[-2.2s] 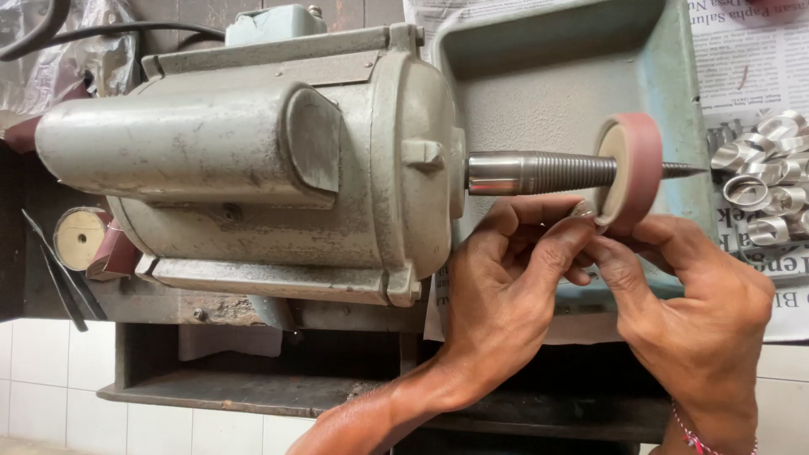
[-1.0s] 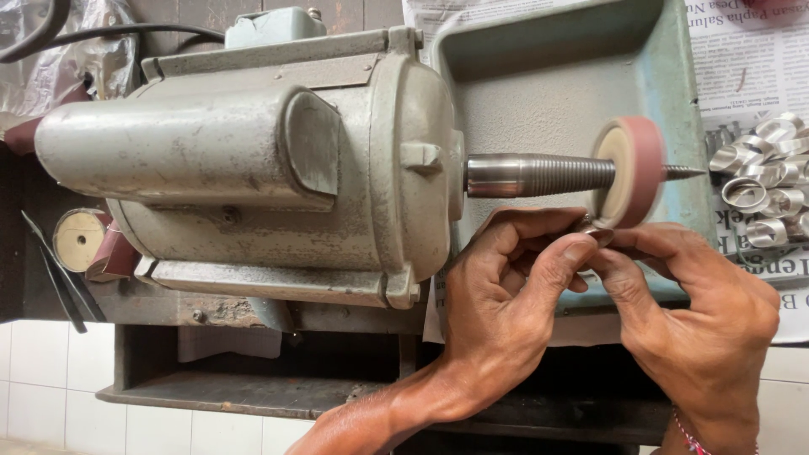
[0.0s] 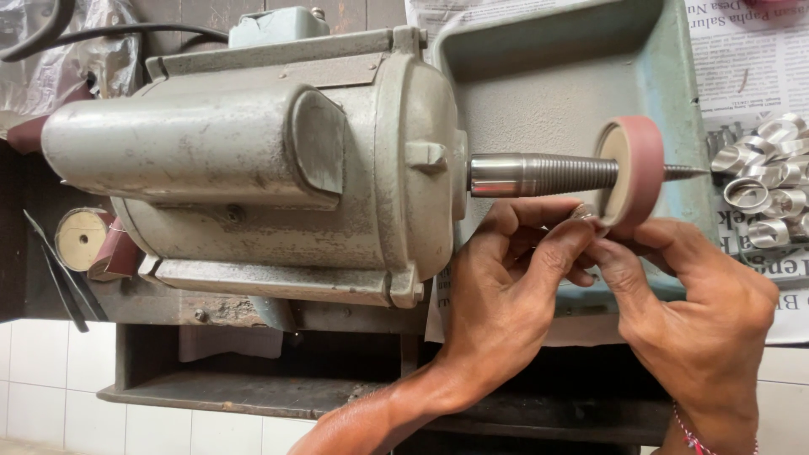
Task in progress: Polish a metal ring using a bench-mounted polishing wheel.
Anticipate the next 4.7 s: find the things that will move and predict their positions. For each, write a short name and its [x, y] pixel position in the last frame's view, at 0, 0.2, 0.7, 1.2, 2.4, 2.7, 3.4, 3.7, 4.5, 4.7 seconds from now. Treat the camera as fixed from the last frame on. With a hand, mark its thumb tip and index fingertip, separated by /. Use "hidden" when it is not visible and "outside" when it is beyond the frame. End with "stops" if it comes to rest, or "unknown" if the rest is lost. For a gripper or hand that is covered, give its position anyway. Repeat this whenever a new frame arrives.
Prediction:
silver metal ring: [590, 217] [591, 227] [594, 230] [591, 219] [598, 251] [599, 241] [593, 227] [593, 224] [604, 250] [603, 254]
left hand: [582, 225]/[576, 210] [578, 239]/[575, 219] [583, 239]/[579, 217] [583, 223]/[576, 209] [579, 257]/[591, 239] [580, 253]/[582, 232] [587, 239]/[582, 215] [587, 232]/[582, 216] [586, 264]/[590, 241] [593, 273]/[591, 235]
right hand: [603, 237]/[615, 231] [605, 242]/[606, 241] [615, 239]/[615, 238] [609, 233]/[615, 230] [614, 268]/[625, 254] [612, 252]/[619, 246] [620, 236]/[616, 236] [622, 235]/[616, 236] [613, 259]/[625, 251] [614, 259]/[629, 255]

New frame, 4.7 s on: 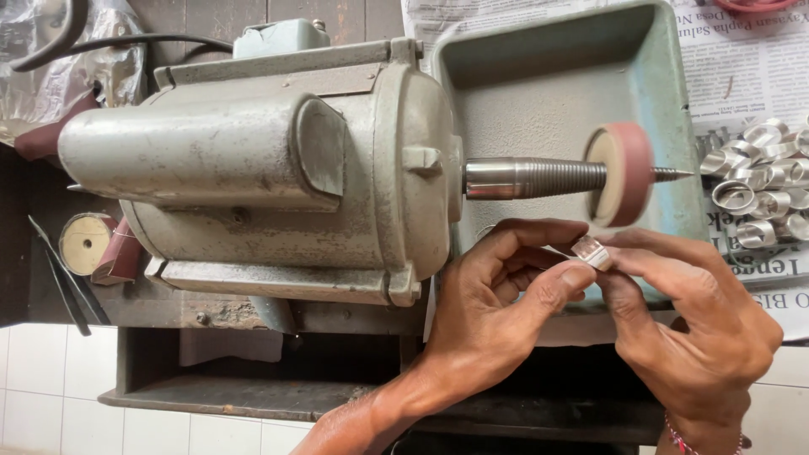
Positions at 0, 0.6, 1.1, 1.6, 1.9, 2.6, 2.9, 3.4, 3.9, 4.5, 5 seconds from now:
silver metal ring: [592, 253] [597, 256] [607, 239] [608, 232] [611, 231] [614, 231] [605, 237] [611, 240] [609, 235] [615, 231] [596, 233]
left hand: [581, 270]/[580, 235] [592, 284]/[586, 238] [603, 253]/[605, 234] [597, 244]/[612, 226] [603, 237]/[616, 223] [604, 233]/[613, 232] [607, 261]/[595, 226] [609, 261]/[606, 233] [607, 251]/[607, 234] [604, 240]/[610, 218] [603, 258]/[584, 217]
right hand: [602, 257]/[616, 253] [616, 261]/[613, 258] [640, 234]/[638, 238] [626, 217]/[632, 232] [618, 212]/[634, 219] [628, 209]/[637, 221] [637, 234]/[630, 235] [639, 238]/[640, 239] [633, 227]/[636, 231] [627, 217]/[634, 221] [625, 234]/[620, 230]

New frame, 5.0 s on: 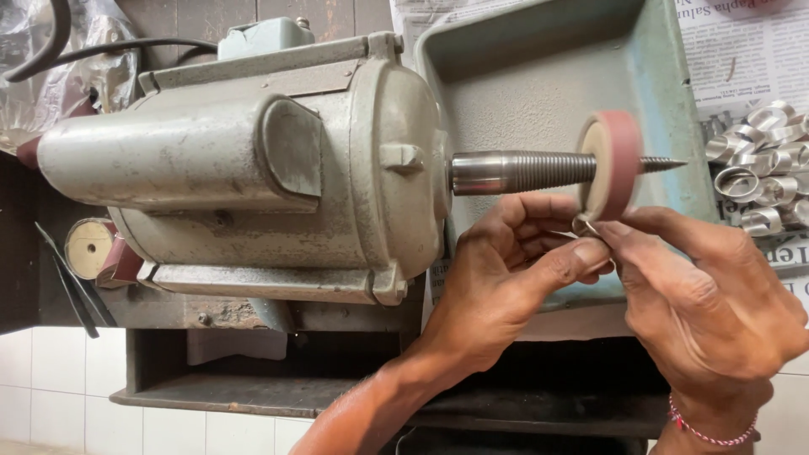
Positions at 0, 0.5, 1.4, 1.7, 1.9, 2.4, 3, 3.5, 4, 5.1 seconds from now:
silver metal ring: [588, 227] [604, 234] [613, 224] [610, 227] [598, 231] [604, 232] [597, 229] [599, 223] [601, 234] [605, 224]
left hand: [594, 252]/[577, 211] [597, 251]/[593, 220] [599, 234]/[605, 204] [603, 235]/[599, 205] [608, 259]/[589, 211] [604, 257]/[594, 226] [599, 243]/[600, 222] [592, 233]/[597, 210] [598, 254]/[600, 224] [599, 236]/[606, 213]
right hand: [617, 227]/[612, 223] [633, 226]/[630, 239] [619, 210]/[634, 214] [626, 215]/[636, 217] [626, 230]/[622, 229] [630, 230]/[630, 237] [625, 220]/[619, 226] [620, 215]/[617, 217] [636, 235]/[624, 247] [627, 212]/[626, 219]

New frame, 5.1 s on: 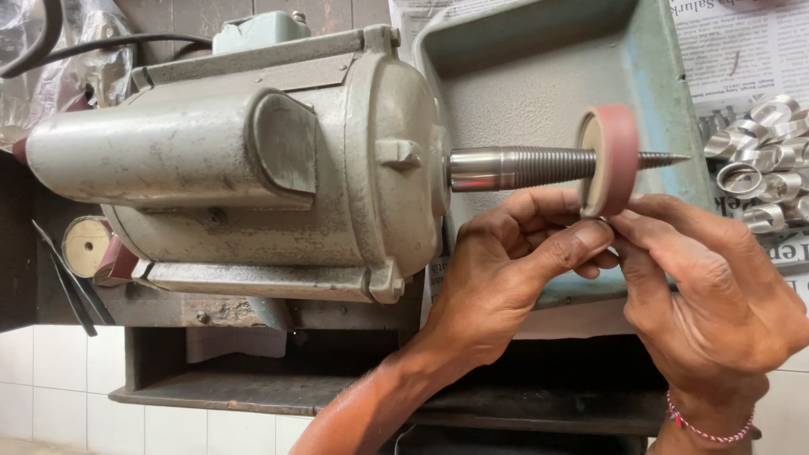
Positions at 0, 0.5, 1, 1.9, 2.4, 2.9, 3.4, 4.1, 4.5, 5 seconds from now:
left hand: [597, 233]/[605, 209] [600, 242]/[590, 203] [603, 252]/[604, 220] [601, 235]/[605, 204] [603, 252]/[595, 211] [599, 241]/[605, 218] [600, 234]/[606, 204] [605, 251]/[601, 221] [603, 242]/[598, 216] [603, 236]/[607, 204]
right hand: [626, 208]/[625, 215] [625, 216]/[624, 213] [626, 227]/[628, 229] [630, 209]/[632, 206] [627, 219]/[626, 219] [634, 219]/[634, 220] [627, 205]/[633, 208] [632, 224]/[637, 222] [642, 217]/[637, 217] [632, 210]/[639, 207]

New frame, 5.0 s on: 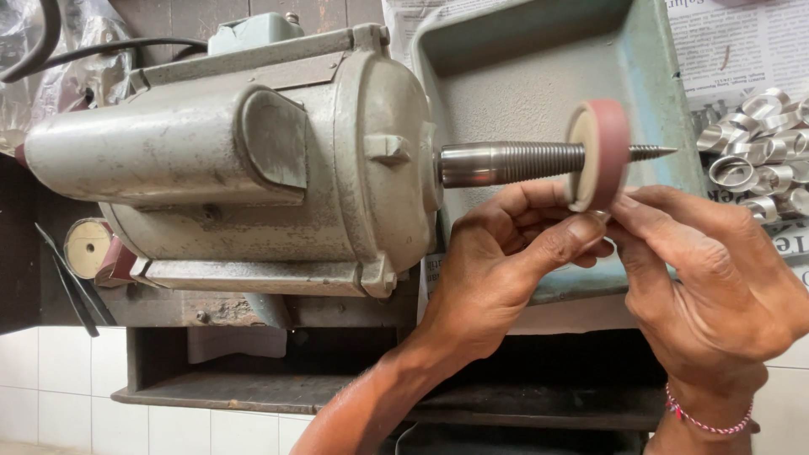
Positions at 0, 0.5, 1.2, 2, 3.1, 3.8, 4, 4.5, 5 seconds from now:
silver metal ring: [600, 216] [602, 213] [604, 226] [603, 218] [611, 237] [594, 227] [593, 222] [595, 218] [596, 213]
left hand: [591, 228]/[596, 198] [596, 226]/[591, 202] [595, 242]/[598, 214] [590, 229]/[596, 207] [609, 276]/[591, 228] [599, 251]/[586, 214] [601, 242]/[589, 214] [594, 233]/[596, 211] [591, 224]/[595, 198]
right hand: [620, 202]/[626, 199] [618, 195]/[620, 202] [635, 210]/[629, 221] [619, 201]/[627, 204] [637, 245]/[637, 244] [623, 219]/[620, 224] [620, 210]/[622, 212] [624, 199]/[626, 206] [614, 195]/[623, 205]

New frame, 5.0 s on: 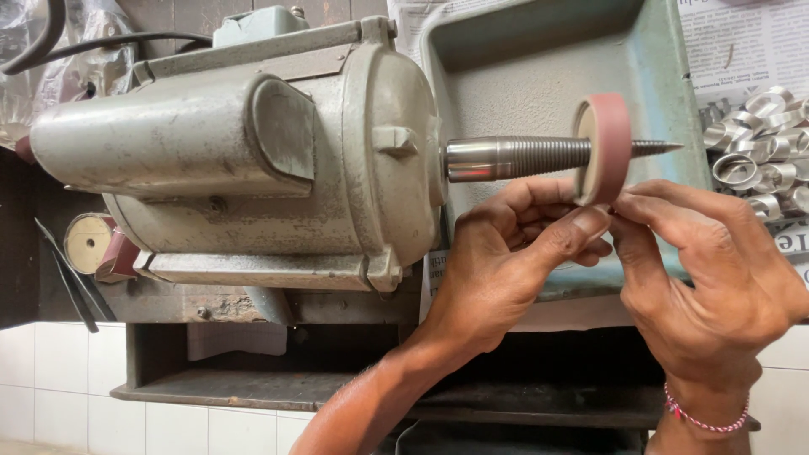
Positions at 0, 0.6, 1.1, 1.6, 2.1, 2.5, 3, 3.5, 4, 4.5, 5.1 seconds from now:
silver metal ring: [602, 209] [597, 216] [588, 210] [589, 213] [584, 220] [604, 216] [599, 222] [606, 219] [602, 215] [605, 209] hidden
left hand: [596, 219]/[600, 193] [599, 242]/[587, 205] [583, 218]/[590, 205] [594, 236]/[583, 200] [592, 246]/[584, 202] [583, 227]/[590, 198] [591, 239]/[580, 206] [595, 236]/[591, 209] [587, 228]/[594, 211] [587, 220]/[600, 198] [587, 208]/[602, 188]
right hand: [620, 190]/[628, 200] [617, 206]/[627, 213] [616, 203]/[615, 204] [606, 211]/[615, 211] [612, 227]/[612, 209] [610, 220]/[639, 204] [623, 221]/[636, 220] [624, 233]/[631, 222] [623, 211]/[634, 213] [613, 201]/[633, 203] [608, 189]/[629, 195]

